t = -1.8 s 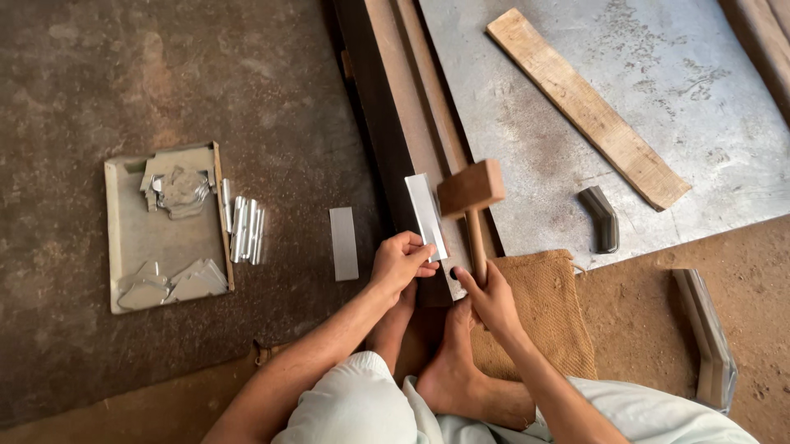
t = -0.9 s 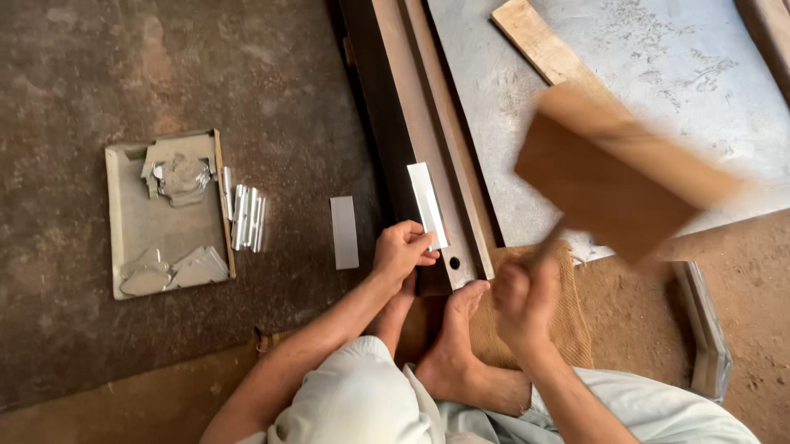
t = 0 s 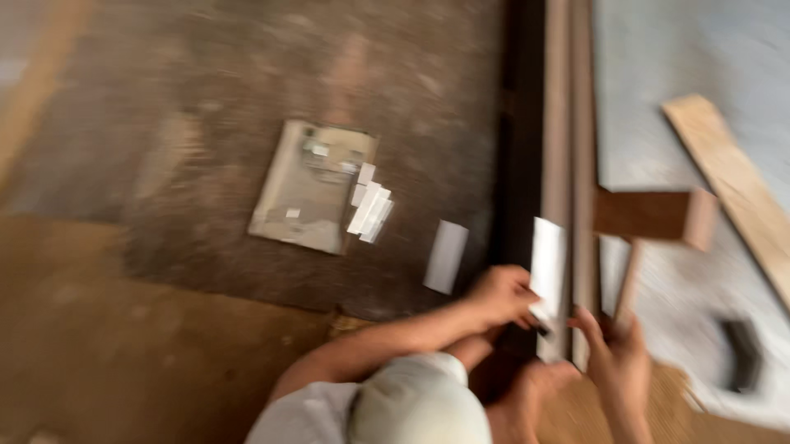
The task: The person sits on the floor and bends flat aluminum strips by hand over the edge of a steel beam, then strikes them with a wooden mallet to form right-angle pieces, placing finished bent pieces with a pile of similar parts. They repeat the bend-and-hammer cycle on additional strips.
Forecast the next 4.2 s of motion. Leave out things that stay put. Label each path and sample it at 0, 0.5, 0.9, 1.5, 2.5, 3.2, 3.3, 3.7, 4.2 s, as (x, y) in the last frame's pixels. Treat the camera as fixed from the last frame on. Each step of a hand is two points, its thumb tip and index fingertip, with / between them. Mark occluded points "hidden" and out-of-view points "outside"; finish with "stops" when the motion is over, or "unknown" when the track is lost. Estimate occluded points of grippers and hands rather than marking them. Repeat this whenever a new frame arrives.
wooden mallet: (644, 234) (624, 235) (607, 235) (583, 235) (668, 298) (640, 269) (642, 244) (625, 218) (660, 248)
aluminum strip: (547, 266) (539, 259) (532, 253) (527, 258) (524, 254) (527, 255) (527, 264) (546, 273) (536, 264)

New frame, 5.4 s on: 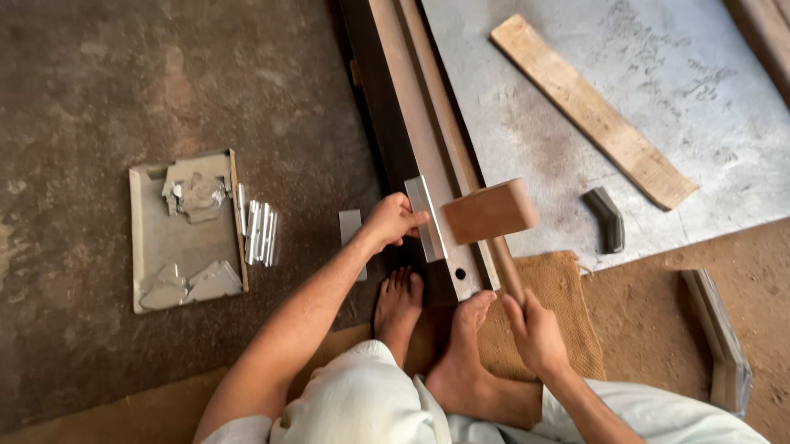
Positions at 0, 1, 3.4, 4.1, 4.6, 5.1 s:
wooden mallet: (492, 226) hidden (462, 217) (516, 234) (507, 234) (557, 244)
aluminum strip: (425, 218) (415, 186) hidden (418, 232) (416, 229) (408, 230)
left hand: (425, 215)/(414, 214) (409, 203)/(390, 187) (414, 219)/(418, 208) (425, 231)/(426, 220) (422, 229)/(424, 220) (415, 229)/(416, 220)
right hand: (514, 295)/(514, 304) (336, 216)/(345, 197) (461, 263)/(457, 282) (522, 334)/(522, 342) (504, 323)/(514, 329) (501, 305)/(504, 309)

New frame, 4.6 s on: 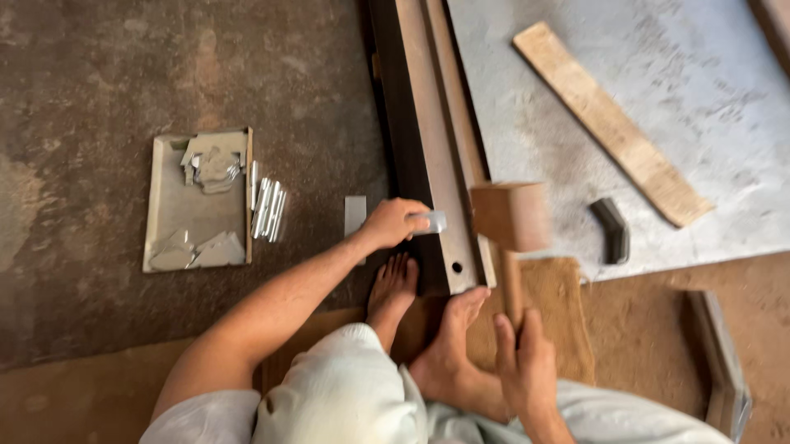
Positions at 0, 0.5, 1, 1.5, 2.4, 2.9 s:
wooden mallet: (509, 234) (557, 249) (504, 230) (496, 220) (511, 238) (692, 241)
aluminum strip: (420, 223) (412, 223) (401, 224) (393, 226) (397, 226) (433, 219)
left hand: (426, 224)/(429, 215) (419, 223)/(422, 215) (416, 225)/(418, 216) (392, 226)/(374, 230) (385, 231)/(376, 229) (417, 224)/(411, 226)
right hand: (496, 323)/(506, 329) (494, 304)/(497, 308) (497, 289)/(485, 310) (494, 282)/(487, 301) (509, 304)/(503, 327) (575, 329)/(569, 329)

